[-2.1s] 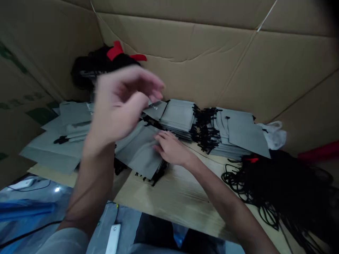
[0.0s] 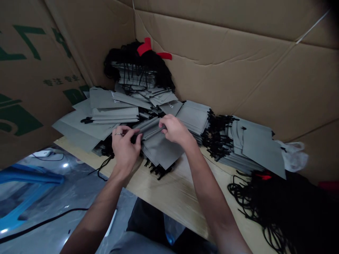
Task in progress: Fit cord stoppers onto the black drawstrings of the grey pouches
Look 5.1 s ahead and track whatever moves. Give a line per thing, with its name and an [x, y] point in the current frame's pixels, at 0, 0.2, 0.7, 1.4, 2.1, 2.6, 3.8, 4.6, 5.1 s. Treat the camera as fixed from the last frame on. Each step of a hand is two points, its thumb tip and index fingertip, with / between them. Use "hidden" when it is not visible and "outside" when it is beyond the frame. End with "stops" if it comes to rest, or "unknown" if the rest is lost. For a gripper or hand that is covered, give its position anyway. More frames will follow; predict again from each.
left hand: [140, 133]/[140, 131] [148, 136]/[147, 137] [143, 139]/[140, 138] [147, 135]/[142, 136] [139, 133]/[138, 134] [143, 138]/[141, 135] [145, 129]/[145, 135] [150, 129]/[142, 129] [147, 126]/[138, 127]
right hand: [165, 130]/[161, 130] [163, 131]/[159, 129] [172, 130]/[162, 129] [171, 128]/[160, 125] [174, 128]/[165, 127] [170, 131]/[162, 130] [175, 129]/[161, 124] [171, 131]/[161, 129] [169, 134]/[162, 133]

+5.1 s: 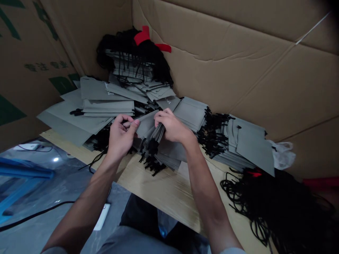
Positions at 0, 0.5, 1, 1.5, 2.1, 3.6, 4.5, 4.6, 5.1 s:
left hand: [142, 121]/[132, 121] [140, 123]/[136, 122] [143, 131]/[147, 133] [130, 127]/[128, 124] [128, 126]/[136, 129] [145, 132]/[144, 133] [160, 130]/[153, 122] [156, 129]/[150, 122] [108, 118]/[130, 112]
right hand: [165, 130]/[157, 129] [170, 130]/[161, 131] [165, 130]/[161, 126] [167, 130]/[162, 126] [167, 127]/[160, 125] [171, 122]/[165, 121] [159, 119]/[153, 119] [162, 116]/[153, 117] [166, 121]/[157, 119]

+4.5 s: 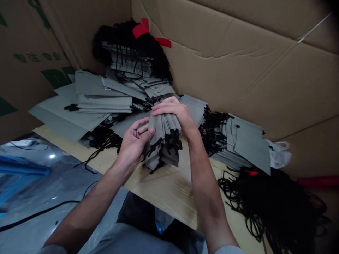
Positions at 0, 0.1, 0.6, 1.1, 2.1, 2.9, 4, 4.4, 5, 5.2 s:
stack of grey drawstring pouches: [164, 133] [163, 133] [153, 133] [152, 133] [158, 134] [160, 132] [160, 131] [160, 129] [157, 132] [157, 134]
left hand: [158, 128]/[151, 119] [154, 127]/[149, 119] [104, 114]/[128, 108] [125, 118]/[123, 111] [142, 125]/[148, 117] [146, 125]/[148, 118] [145, 126]/[149, 121] [144, 128]/[150, 123] [143, 130]/[148, 126] [142, 130]/[146, 131]
right hand: [158, 116]/[151, 117] [161, 113]/[152, 114] [164, 119]/[155, 116] [165, 120]/[158, 115] [163, 120]/[154, 108] [167, 122]/[151, 102] [166, 122]/[150, 101] [167, 118]/[150, 101] [162, 113]/[156, 108] [163, 114]/[159, 112]

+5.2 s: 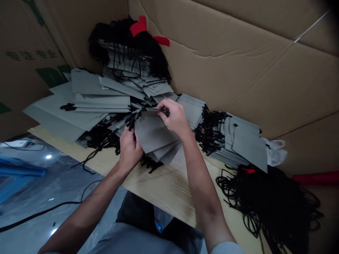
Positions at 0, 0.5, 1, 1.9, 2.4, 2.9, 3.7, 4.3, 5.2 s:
left hand: [140, 130]/[144, 130] [137, 130]/[142, 132] [135, 131]/[140, 135] [137, 132]/[138, 143] [136, 131]/[138, 142] [143, 132]/[148, 129] [124, 131]/[129, 129] [127, 130]/[121, 127] [119, 128]/[119, 125]
right hand: [161, 113]/[157, 112] [167, 120]/[163, 115] [161, 125]/[148, 117] [161, 122]/[151, 121] [163, 122]/[149, 114] [163, 124]/[158, 123] [154, 133]/[140, 132] [151, 127]/[144, 124] [154, 123]/[154, 120]

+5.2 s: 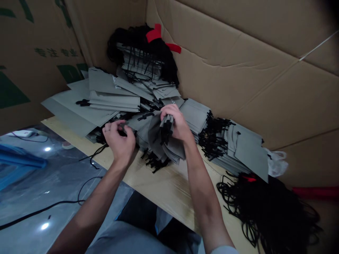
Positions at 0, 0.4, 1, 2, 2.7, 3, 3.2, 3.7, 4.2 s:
left hand: [128, 126]/[128, 123] [143, 132]/[139, 131] [130, 117]/[128, 122] [147, 132]/[133, 114] [146, 128]/[125, 114] [144, 122]/[133, 112] [145, 116]/[134, 115] [158, 117]/[146, 112] [157, 115]/[149, 111]
right hand: [163, 124]/[163, 122] [164, 123]/[161, 115] [154, 118]/[144, 116] [175, 122]/[177, 122] [173, 119]/[171, 119] [169, 120]/[167, 122] [174, 118]/[170, 119] [187, 131]/[187, 129] [182, 122]/[181, 117]

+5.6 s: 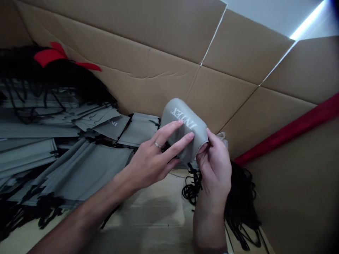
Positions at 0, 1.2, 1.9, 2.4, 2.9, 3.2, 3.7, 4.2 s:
grey pouch with black drawstring: [184, 131] [166, 167] [168, 169] [169, 168] [167, 174] [167, 173] [161, 190] [167, 171]
left hand: [175, 156]/[193, 137] [169, 143]/[170, 139] [167, 147]/[172, 145] [166, 152]/[171, 149] [166, 151]/[171, 153] [165, 150]/[172, 154] [165, 152]/[168, 151] [168, 152]/[169, 153]
right hand: [205, 126]/[201, 128] [175, 140]/[180, 135] [176, 146]/[174, 143] [176, 148]/[174, 148] [175, 150]/[172, 152] [174, 151]/[172, 151] [173, 152]/[173, 149] [175, 153]/[174, 153]

